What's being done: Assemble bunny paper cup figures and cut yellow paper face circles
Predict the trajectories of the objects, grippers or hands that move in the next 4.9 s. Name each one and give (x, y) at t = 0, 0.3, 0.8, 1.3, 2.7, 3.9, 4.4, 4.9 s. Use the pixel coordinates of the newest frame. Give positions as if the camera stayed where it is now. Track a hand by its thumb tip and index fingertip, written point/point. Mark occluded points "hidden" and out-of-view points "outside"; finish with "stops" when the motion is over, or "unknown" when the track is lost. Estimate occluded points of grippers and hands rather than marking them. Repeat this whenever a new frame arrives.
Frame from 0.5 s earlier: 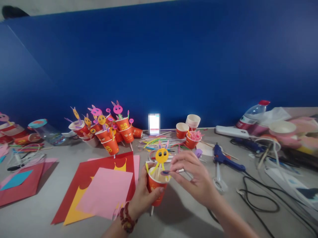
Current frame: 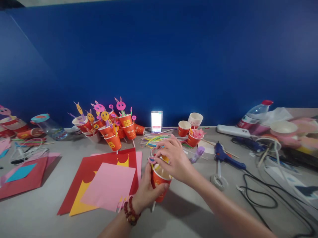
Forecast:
red paper cup with yellow bunny: (160, 184) (160, 184) (160, 184) (160, 184) (159, 176) (162, 184) stops
pink paper circle with blue heart: (152, 159) (151, 159) (151, 159) (150, 159) (146, 159) (146, 167) stops
left hand: (167, 183)/(158, 160) (167, 183)/(156, 157) (166, 182)/(157, 159) (166, 182)/(156, 158) (162, 179)/(154, 160) (145, 164)/(146, 169) (146, 165)/(147, 167) (148, 166)/(146, 169)
right hand: (156, 157)/(158, 161) (155, 156)/(157, 161) (155, 155)/(157, 161) (155, 156)/(157, 161) (157, 189)/(158, 167) (161, 197)/(163, 171) stops

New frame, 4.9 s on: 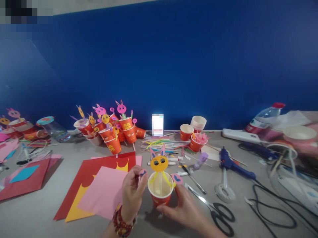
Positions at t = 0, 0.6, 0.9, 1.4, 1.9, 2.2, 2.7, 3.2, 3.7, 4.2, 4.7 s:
red paper cup with yellow bunny: (161, 192) (160, 190) (160, 190) (160, 187) (161, 189) (152, 184) (150, 184) (152, 173) (154, 175) stops
pink paper circle with blue heart: (142, 173) (142, 171) (143, 171) (145, 167) (148, 168) (135, 162) (131, 163) (132, 152) (135, 155) (136, 155) (139, 155)
left hand: (145, 173)/(144, 176) (145, 171)/(144, 174) (145, 172)/(145, 172) (165, 191)/(161, 173) (167, 192)/(162, 174) (154, 183)/(154, 171) (151, 183)/(151, 170) (155, 173)/(151, 157) (157, 175)/(153, 161) (156, 174)/(151, 159) (160, 174)/(157, 162)
right hand: (159, 208)/(162, 177) (159, 207)/(161, 178) (158, 206)/(160, 177) (161, 202)/(162, 177) (178, 176)/(177, 177) (162, 195)/(162, 190) (152, 208)/(152, 213) (156, 206)/(156, 209) (157, 200)/(159, 204) (157, 198)/(158, 202) unknown

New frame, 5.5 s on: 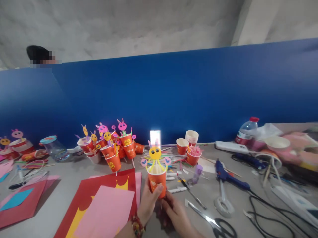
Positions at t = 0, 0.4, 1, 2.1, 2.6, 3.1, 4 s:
red paper cup with yellow bunny: (158, 180) (147, 172) (156, 178) (161, 176) (155, 174) (147, 172) (152, 175)
pink paper circle with blue heart: (144, 163) (133, 157) (142, 161) (149, 158) (143, 159) (133, 157) (138, 159)
left hand: (161, 182)/(158, 178) (152, 175)/(149, 169) (156, 181)/(153, 173) (163, 188)/(160, 177) (157, 181)/(155, 175) (151, 177)/(149, 170) (157, 182)/(152, 171)
right hand: (159, 200)/(158, 203) (155, 210)/(159, 214) (158, 204)/(156, 204) (161, 194)/(159, 196) (159, 196)/(161, 203) (159, 213)/(160, 218) (158, 202)/(159, 210)

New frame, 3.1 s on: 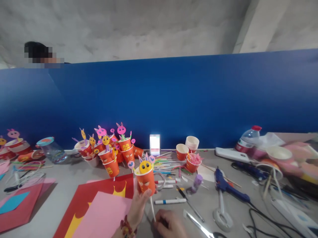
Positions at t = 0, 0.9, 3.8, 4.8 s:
red paper cup with yellow bunny: (146, 180) (150, 184) (152, 182) (159, 187)
pink paper circle with blue heart: (131, 164) (136, 166) (139, 164) (146, 168)
left hand: (149, 187)/(148, 178) (155, 192)/(150, 180) (156, 193)/(154, 182) (161, 199)/(158, 184)
right hand: (156, 224)/(157, 228) (156, 213)/(156, 220) (156, 213)/(159, 222) (158, 209)/(155, 213)

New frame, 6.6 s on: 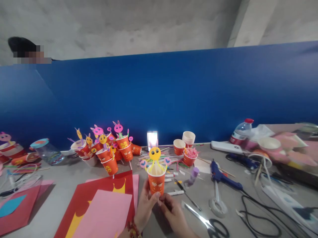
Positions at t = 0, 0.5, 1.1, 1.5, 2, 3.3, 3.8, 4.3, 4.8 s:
red paper cup with yellow bunny: (157, 180) (144, 186) (141, 197) (139, 195) (138, 201) stops
pink paper circle with blue heart: (143, 163) (135, 168) (136, 175) (136, 176) (134, 177) (134, 177) (134, 177) (134, 177) hidden
red paper cup with pink bunny and green arms: (123, 141) (123, 141) (123, 141) (123, 143) (123, 141) (130, 128) (143, 143) (148, 157) (145, 173)
left hand: (158, 190)/(154, 176) (144, 189)/(145, 184) (142, 201)/(136, 184) (141, 199)/(136, 186) (128, 183)/(126, 177) (129, 149)/(126, 147) (132, 147)/(129, 145) unknown
right hand: (159, 200)/(159, 205) (167, 192)/(167, 200) (129, 142)/(126, 140) (121, 141)/(120, 137) (125, 138)/(123, 140) (135, 124)/(133, 125) (148, 138)/(146, 140) (154, 152)/(151, 153) (163, 175)/(159, 170)

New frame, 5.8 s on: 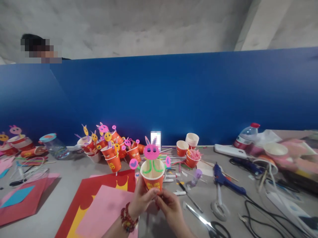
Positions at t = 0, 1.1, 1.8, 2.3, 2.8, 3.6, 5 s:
red paper cup with yellow bunny: (142, 197) (142, 197) (142, 197) (144, 193) (142, 191) (145, 189) (157, 195)
pink paper circle with blue heart: hidden hidden hidden (138, 175) (135, 170) (133, 170) hidden
red paper cup with pink bunny and green arms: (153, 180) (149, 174) (149, 177) (170, 180) (172, 183) (184, 179) (170, 179)
left hand: (157, 186)/(153, 166) (153, 179)/(149, 163) (154, 182)/(150, 165) (143, 186)/(134, 169) (140, 196)/(130, 179) (146, 188)/(140, 174) (161, 205)/(156, 178)
right hand: (154, 196)/(152, 201) (152, 200)/(150, 205) (163, 195)/(160, 183) (167, 186)/(170, 171) (169, 190)/(173, 175) (185, 182)/(183, 171) (169, 189)/(174, 167)

